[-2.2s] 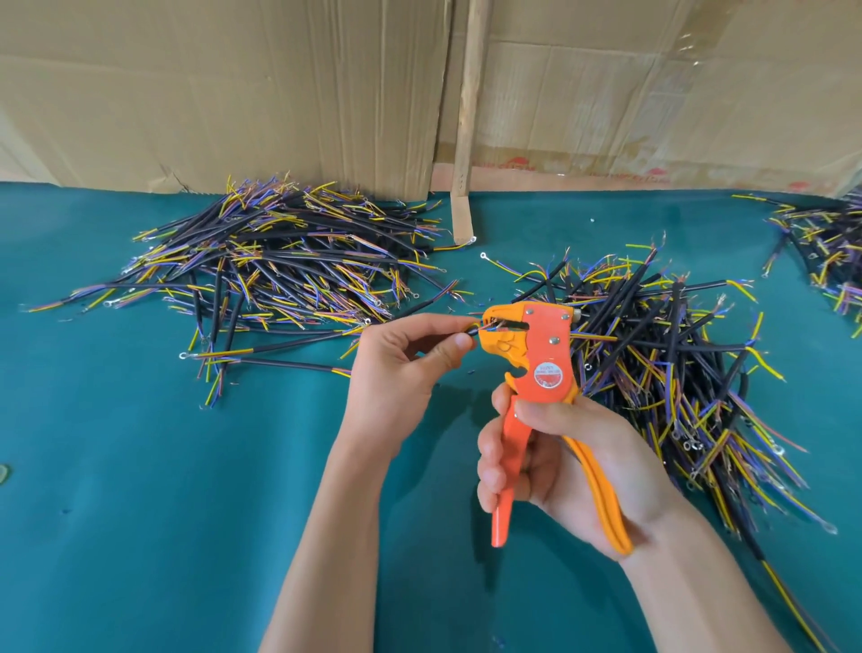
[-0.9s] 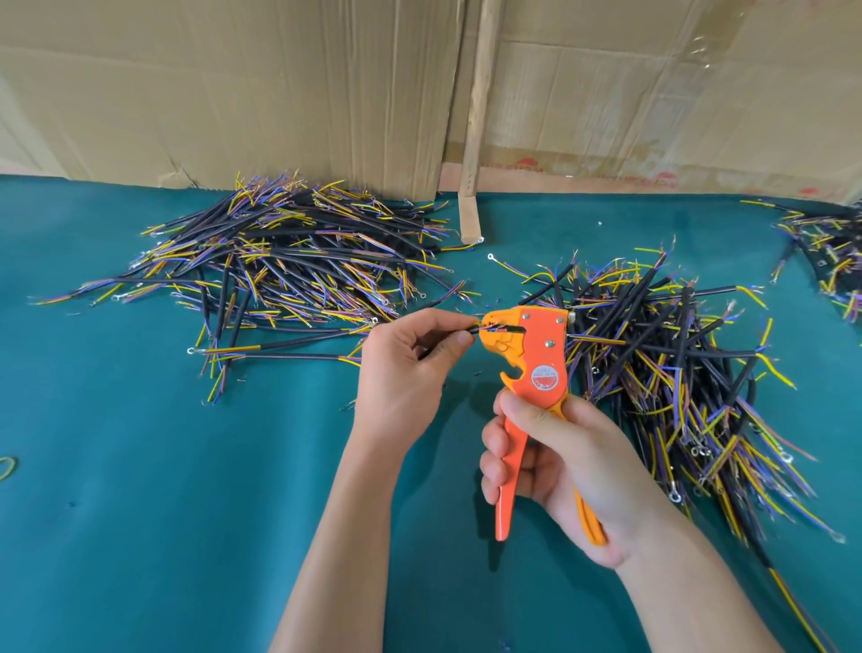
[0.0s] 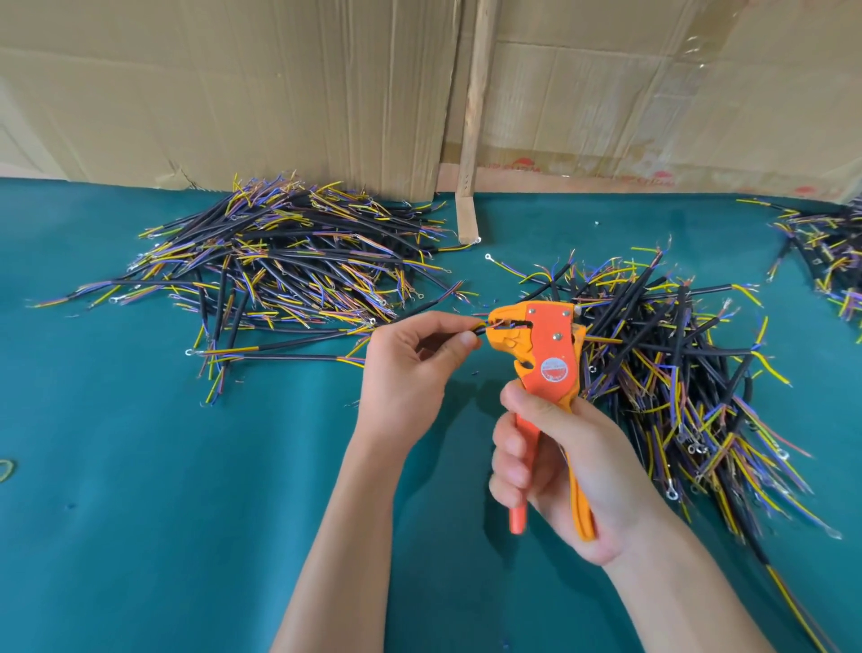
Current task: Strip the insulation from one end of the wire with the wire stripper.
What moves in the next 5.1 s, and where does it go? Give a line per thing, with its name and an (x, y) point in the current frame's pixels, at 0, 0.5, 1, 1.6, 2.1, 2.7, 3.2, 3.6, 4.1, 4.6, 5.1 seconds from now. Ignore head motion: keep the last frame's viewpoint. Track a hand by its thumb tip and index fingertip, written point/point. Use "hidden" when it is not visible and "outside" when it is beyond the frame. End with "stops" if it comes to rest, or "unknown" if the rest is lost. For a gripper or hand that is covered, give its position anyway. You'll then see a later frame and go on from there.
orange wire stripper: (548, 390) (593, 373) (604, 373) (602, 373) (599, 375) (563, 380) (569, 373) (569, 375) (567, 373) (552, 378) (560, 376)
black-sleeved multicore wire: (428, 349) (446, 361) (458, 365) (456, 368) (455, 370) (407, 338) (427, 353) (437, 357) (453, 363) (468, 368) (460, 366)
left hand: (469, 338)/(478, 325) (485, 355)/(498, 347) (494, 368)/(512, 361) (493, 364)/(509, 356) (493, 369)/(511, 362) (437, 324)/(449, 309) (461, 342)/(479, 332) (472, 350)/(491, 326) (484, 344)/(500, 323) (497, 363)/(521, 348) (492, 356)/(516, 328)
right hand: (497, 392)/(510, 411) (554, 383)/(527, 357) (572, 376)/(539, 360) (558, 375)/(542, 361) (561, 374)/(543, 362) (519, 409)/(500, 386) (516, 400)/(512, 352) (513, 398)/(504, 341) (529, 384)/(490, 342) (512, 395)/(485, 362) (518, 396)/(496, 343)

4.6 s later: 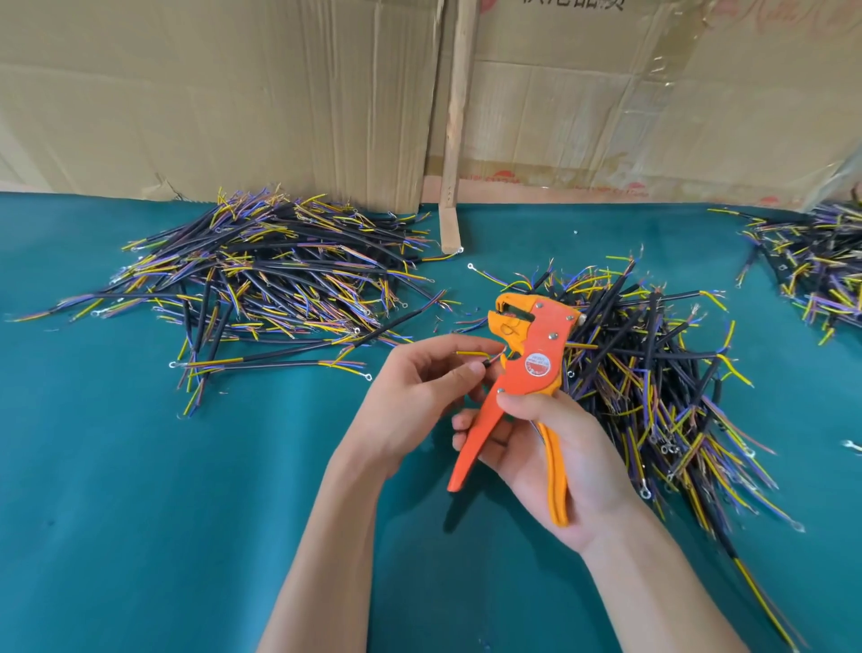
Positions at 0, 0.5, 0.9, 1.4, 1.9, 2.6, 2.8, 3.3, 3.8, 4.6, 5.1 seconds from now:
orange wire stripper: (528, 384) (537, 382) (545, 380) (536, 386) (558, 380) (527, 403) (531, 405) (534, 406) (538, 400) (577, 381) (574, 380)
black-sleeved multicore wire: (450, 376) (442, 374) (441, 376) (446, 381) (420, 361) (417, 362) (414, 362) (411, 362) (411, 358) (442, 382) (445, 383)
left hand: (478, 370)/(500, 356) (473, 363)/(495, 336) (479, 371)/(497, 354) (466, 381)/(500, 365) (450, 340)/(465, 337) (452, 345)/(463, 337) (452, 346)/(460, 341) (450, 347)/(456, 343) (451, 342)/(454, 345) (495, 388)/(471, 384) (496, 386)/(497, 384)
right hand: (490, 400)/(464, 370) (497, 401)/(476, 351) (504, 400)/(486, 350) (497, 406)/(485, 353) (519, 398)/(499, 356) (485, 438)/(460, 420) (489, 428)/(466, 422) (489, 422)/(484, 430) (487, 397)/(520, 435) (542, 381)/(522, 372) (538, 379)/(523, 372)

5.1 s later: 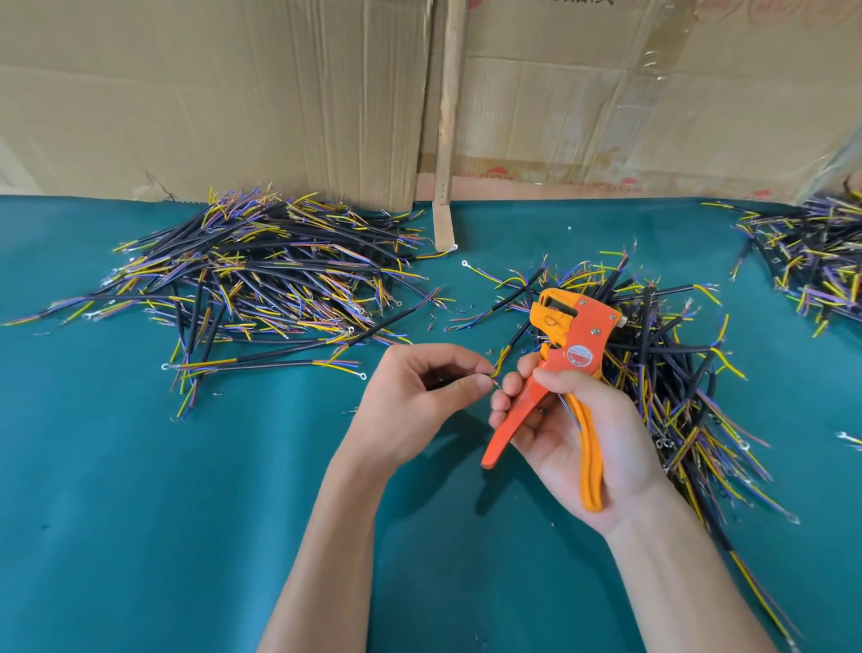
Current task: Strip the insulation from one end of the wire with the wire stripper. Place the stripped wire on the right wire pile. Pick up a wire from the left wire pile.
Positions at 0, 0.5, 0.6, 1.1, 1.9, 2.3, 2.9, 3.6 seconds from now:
orange wire stripper: (567, 376) (567, 375) (571, 375) (575, 375) (524, 388) (515, 393) (524, 389) (517, 396)
black-sleeved multicore wire: (439, 381) (432, 377) (434, 378) (420, 374) (517, 247) (624, 297) stops
black-sleeved multicore wire: hidden hidden hidden hidden hidden hidden (351, 232) (434, 369)
left hand: (490, 383)/(490, 381) (483, 378)/(486, 380) (483, 381)/(489, 383) (473, 376)/(475, 375) (537, 248)/(540, 248) (487, 241)/(486, 248) (337, 235)/(343, 232) (430, 326)/(419, 326)
right hand: (531, 375)/(516, 368) (531, 376)/(519, 370) (533, 377)/(523, 366) (546, 372)/(524, 369) (488, 414)/(464, 392) (490, 411)/(458, 391) (494, 395)/(465, 381) (477, 422)/(454, 410)

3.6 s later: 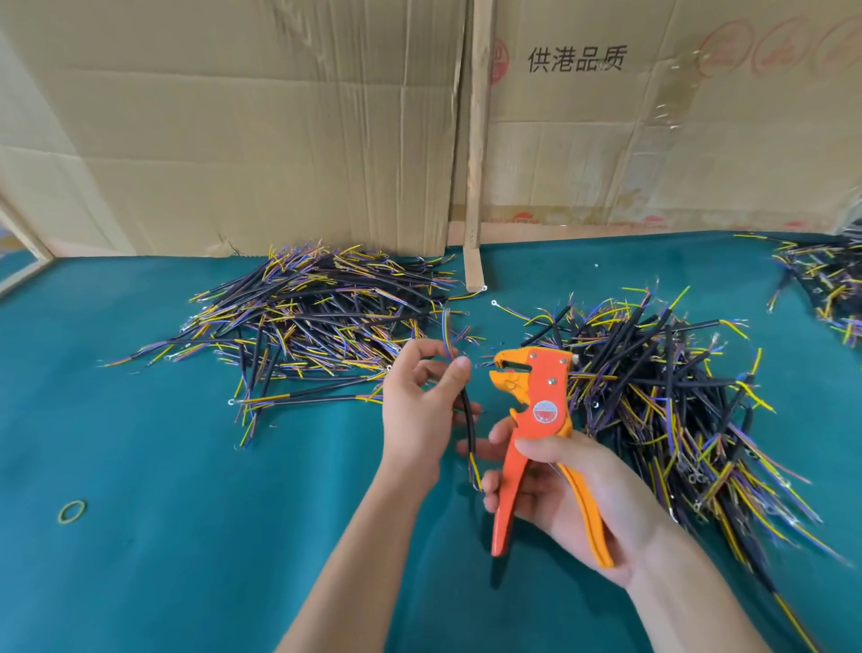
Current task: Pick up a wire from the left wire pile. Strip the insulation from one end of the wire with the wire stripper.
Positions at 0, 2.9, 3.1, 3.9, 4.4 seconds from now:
orange wire stripper: (541, 429) hidden (608, 412) (606, 411) (555, 431)
black-sleeved multicore wire: (466, 404) (487, 415) (485, 414) (476, 411) (440, 407)
left hand: (461, 364)/(451, 364) (521, 397)/(544, 373) (522, 398)/(535, 389) (508, 394)/(514, 381) (477, 382)/(480, 376)

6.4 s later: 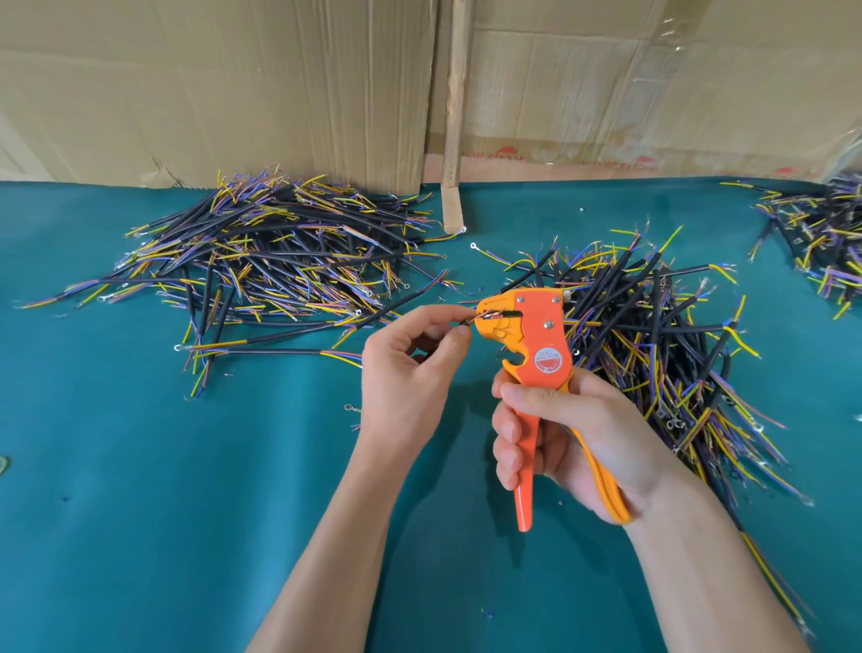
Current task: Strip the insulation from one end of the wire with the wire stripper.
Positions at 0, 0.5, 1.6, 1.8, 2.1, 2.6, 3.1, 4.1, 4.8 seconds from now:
orange wire stripper: (543, 380) (541, 382) (520, 393) (519, 388) (523, 387) (526, 387) (531, 385) (542, 374) (529, 382)
left hand: (461, 329)/(474, 319) (454, 315)/(449, 342) (450, 321)/(453, 324) (450, 321)/(447, 324) (448, 325)/(446, 330) (451, 328)/(450, 331) (452, 336)/(457, 333) (432, 324)/(443, 316) (446, 340)/(458, 328)
right hand: (495, 395)/(490, 396) (495, 404)/(489, 401) (477, 426)/(470, 411) (475, 417)/(465, 402) (475, 420)/(470, 403) (479, 416)/(472, 402) (480, 412)/(477, 403) (499, 400)/(486, 380) (487, 414)/(474, 393)

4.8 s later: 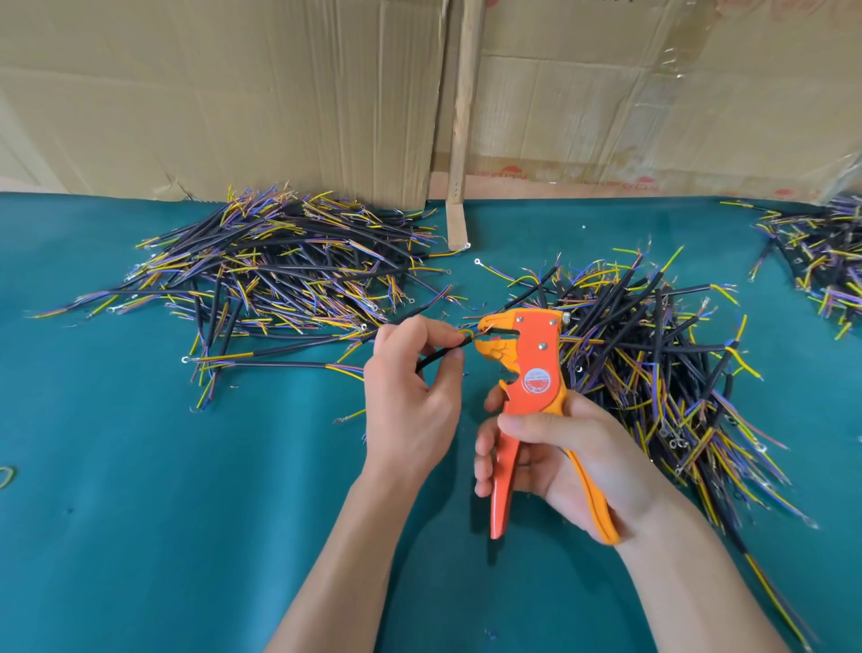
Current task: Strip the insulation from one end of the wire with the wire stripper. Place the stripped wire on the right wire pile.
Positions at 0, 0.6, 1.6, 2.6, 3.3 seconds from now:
orange wire stripper: (533, 400) (542, 402) (549, 403) (559, 399) (550, 432)
right hand: (491, 432)/(479, 410) (495, 417)/(498, 425) (501, 414)/(518, 428) (498, 397)/(552, 451) (492, 420)/(455, 390)

